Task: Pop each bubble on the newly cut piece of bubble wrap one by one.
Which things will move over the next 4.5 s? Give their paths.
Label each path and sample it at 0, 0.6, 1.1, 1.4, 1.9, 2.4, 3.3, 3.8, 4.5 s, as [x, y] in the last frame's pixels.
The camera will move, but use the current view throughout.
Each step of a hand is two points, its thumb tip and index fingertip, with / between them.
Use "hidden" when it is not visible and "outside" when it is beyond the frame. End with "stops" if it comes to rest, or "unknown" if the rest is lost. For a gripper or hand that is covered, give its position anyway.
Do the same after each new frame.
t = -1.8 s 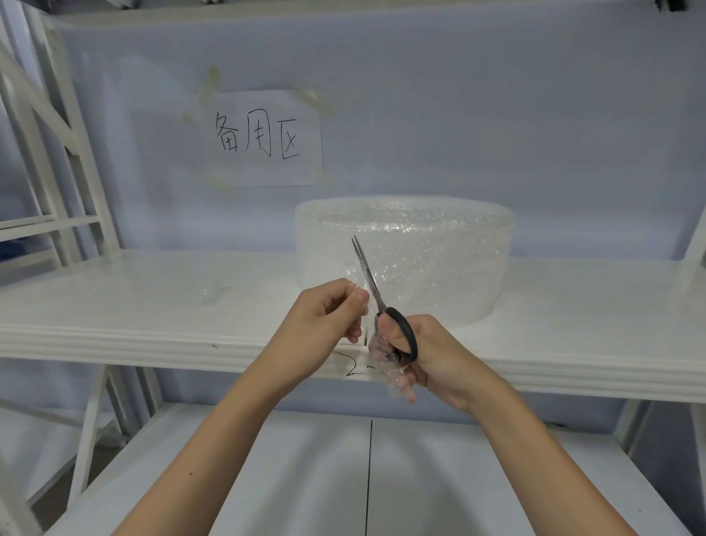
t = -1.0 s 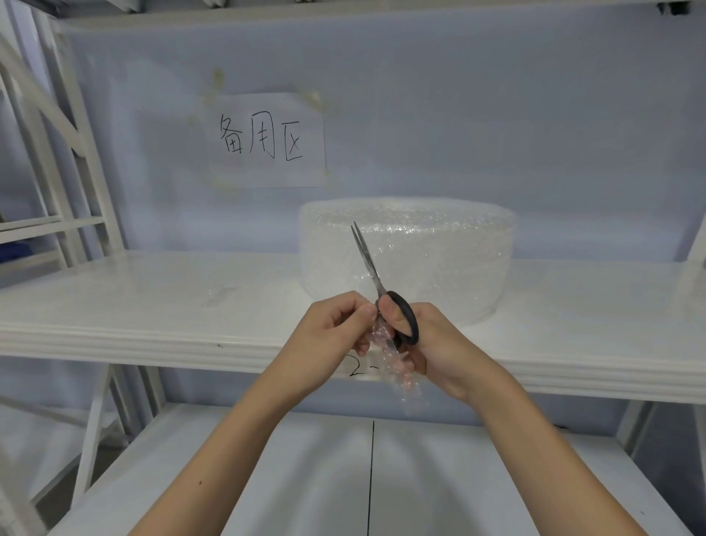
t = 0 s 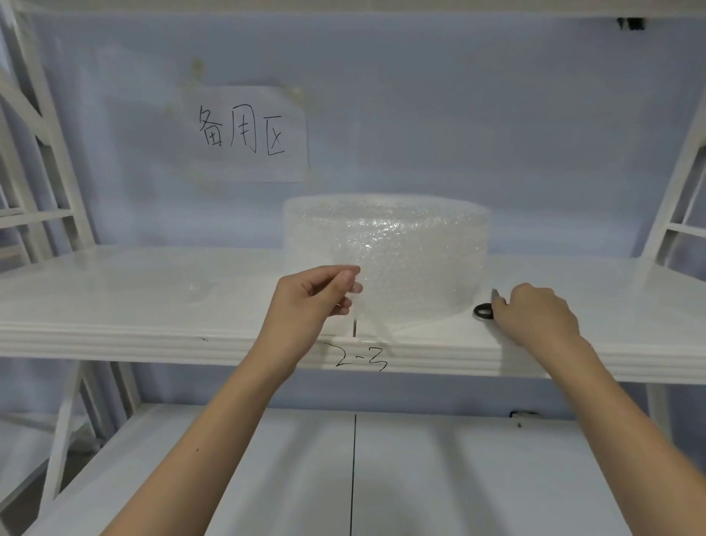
small bubble wrap piece: [365, 314] [322, 309] [273, 310] [264, 309] [260, 308] [264, 306] [259, 291] stops
left hand: [346, 272]/[360, 269] [317, 267]/[330, 267] [264, 289]/[277, 270] [243, 298]/[267, 273] [234, 291]/[251, 263] [257, 300]/[260, 312] [252, 291]/[256, 300] [250, 289]/[257, 299] [245, 296]/[251, 301]
right hand: [501, 290]/[516, 319] [319, 305]/[322, 307] [277, 290]/[269, 298] [265, 286]/[254, 291] [260, 296]/[259, 287] [261, 285]/[261, 276] [261, 271]/[258, 272] [250, 280]/[247, 283] [251, 280]/[248, 281]

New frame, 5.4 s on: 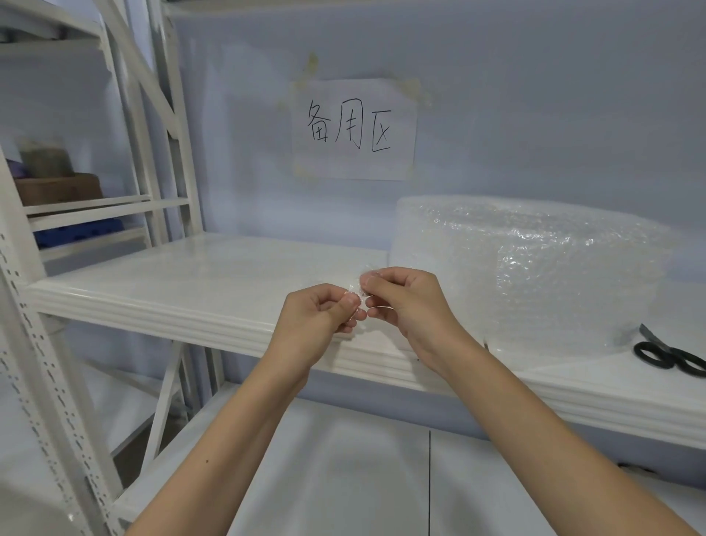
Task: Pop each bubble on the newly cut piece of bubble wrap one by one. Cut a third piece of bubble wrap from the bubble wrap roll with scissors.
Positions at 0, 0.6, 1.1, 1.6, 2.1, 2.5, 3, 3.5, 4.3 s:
black-handled scissors: [667, 353] [667, 353] [667, 353] [667, 353] [667, 353] [667, 353] [650, 347] outside [613, 465]
small bubble wrap piece: [360, 293] [334, 278] [316, 294] [317, 288] stops
left hand: [351, 297]/[357, 305] [318, 276]/[325, 277] [268, 281]/[283, 266] [274, 278]/[288, 265] [281, 278]/[295, 266] [378, 291]/[391, 281] [509, 327]/[506, 323] [522, 354]/[522, 361] [530, 359]/[528, 369]
right hand: [361, 283]/[358, 285] [335, 263]/[334, 267] [327, 288]/[331, 289] [335, 275]/[343, 271] [338, 269]/[332, 274] [433, 308]/[427, 325] [667, 349]/outside outside [664, 524]/[623, 532]

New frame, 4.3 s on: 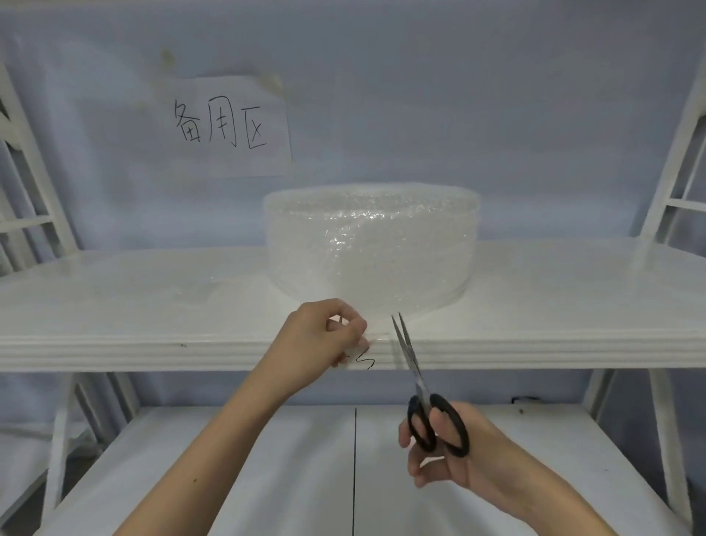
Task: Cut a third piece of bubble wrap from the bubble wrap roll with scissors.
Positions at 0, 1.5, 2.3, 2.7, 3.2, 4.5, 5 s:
black-handled scissors: [424, 396] [381, 368] [379, 361] [378, 361] [370, 353] [364, 360] [366, 342]
left hand: [360, 323]/[361, 331] [359, 331]/[356, 334] [343, 302]/[354, 323] [347, 310]/[352, 328] [344, 313]/[349, 333] [337, 294]/[342, 317] [341, 297]/[346, 317]
right hand: [416, 429]/[415, 446] [370, 372]/[379, 406] [367, 364]/[384, 402] [365, 364]/[383, 402] [362, 361]/[372, 392] [351, 369]/[360, 405] [354, 349]/[361, 381]

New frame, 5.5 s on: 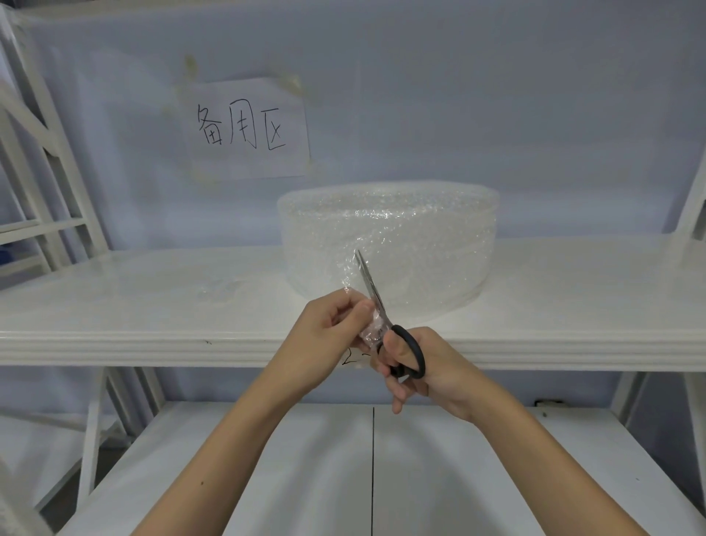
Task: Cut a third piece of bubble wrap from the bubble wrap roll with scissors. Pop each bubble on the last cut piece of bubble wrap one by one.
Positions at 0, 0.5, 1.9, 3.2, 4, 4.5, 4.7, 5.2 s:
black-handled scissors: [390, 328] [386, 320] [369, 273] [478, 283] [503, 296] stops
small bubble wrap piece: [371, 327] [366, 329] [375, 323] [318, 319] [298, 311] [273, 293] [269, 295] [263, 296]
left hand: [370, 302]/[372, 326] [365, 281]/[368, 313] [359, 280]/[360, 300] [309, 284]/[311, 306] [282, 272]/[288, 279] [254, 278]/[263, 259] [239, 275]/[257, 271] [250, 273]/[249, 262]
right hand: [384, 334]/[383, 371] [379, 327]/[379, 364] [350, 272]/[352, 317] [487, 267]/[511, 291] [286, 284]/[291, 278] [262, 277]/[267, 274] [254, 276]/[261, 273] [263, 266]/[256, 261]

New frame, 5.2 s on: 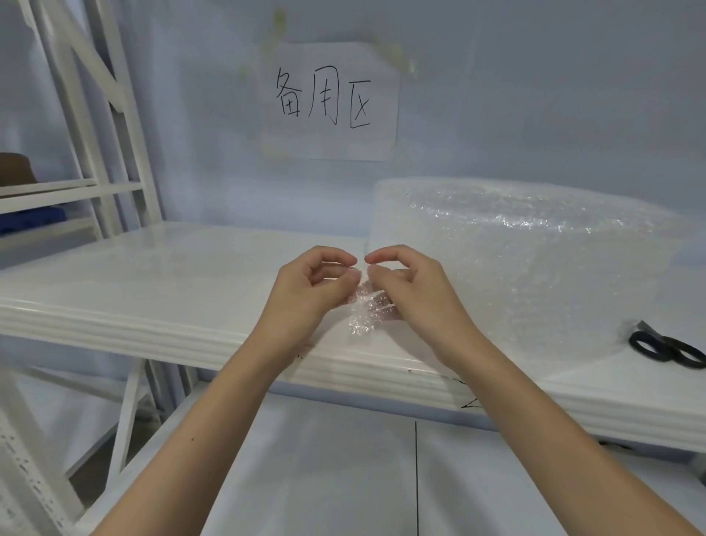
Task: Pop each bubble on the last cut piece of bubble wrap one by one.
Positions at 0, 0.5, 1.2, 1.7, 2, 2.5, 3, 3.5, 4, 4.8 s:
small bubble wrap piece: [368, 307] [361, 302] [361, 285] [356, 282] [354, 277] [349, 274] [326, 259] [288, 259] [261, 267] [265, 278]
left hand: [354, 277]/[355, 264] [353, 274]/[357, 278] [362, 289]/[366, 287] [353, 292]/[359, 280] [344, 288]/[348, 289] [336, 288]/[340, 295] [314, 270]/[320, 277] [274, 247]/[280, 250] [244, 262]/[248, 262] [246, 272]/[247, 274]
right hand: [373, 271]/[362, 264] [354, 273]/[356, 267] [353, 267]/[352, 264] [356, 255]/[352, 261] [357, 251]/[352, 256] [355, 247]/[351, 253] [331, 232]/[328, 240] [289, 229]/[288, 235] [262, 240]/[270, 242] [268, 258]/[283, 267]

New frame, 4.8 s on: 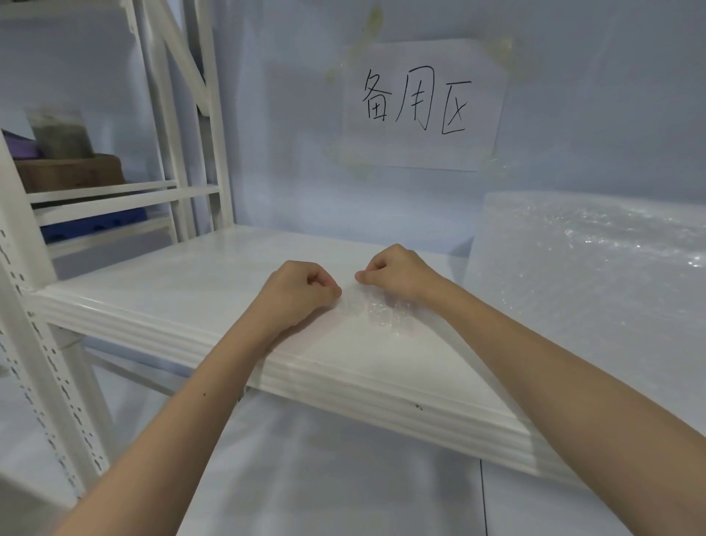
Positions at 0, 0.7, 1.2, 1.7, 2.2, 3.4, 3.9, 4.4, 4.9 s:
small bubble wrap piece: [352, 297] [355, 296] [355, 296] [358, 288] [359, 266] [357, 262] [356, 261] [354, 258] [364, 251]
left hand: [337, 292]/[337, 294] [347, 269]/[350, 255] [351, 276]/[362, 278] [353, 269]/[357, 269] [353, 241]/[355, 239] [343, 241]/[345, 231] [349, 241]/[352, 230] [352, 243]/[352, 229] [357, 247]/[362, 245]
right hand: [357, 275]/[371, 286] [381, 262]/[371, 269] [388, 250]/[380, 262] [390, 246]/[389, 260] [369, 243]/[361, 262] [375, 263]/[364, 261] [361, 263]/[359, 265] [355, 260]/[357, 264] [369, 248]/[367, 257]

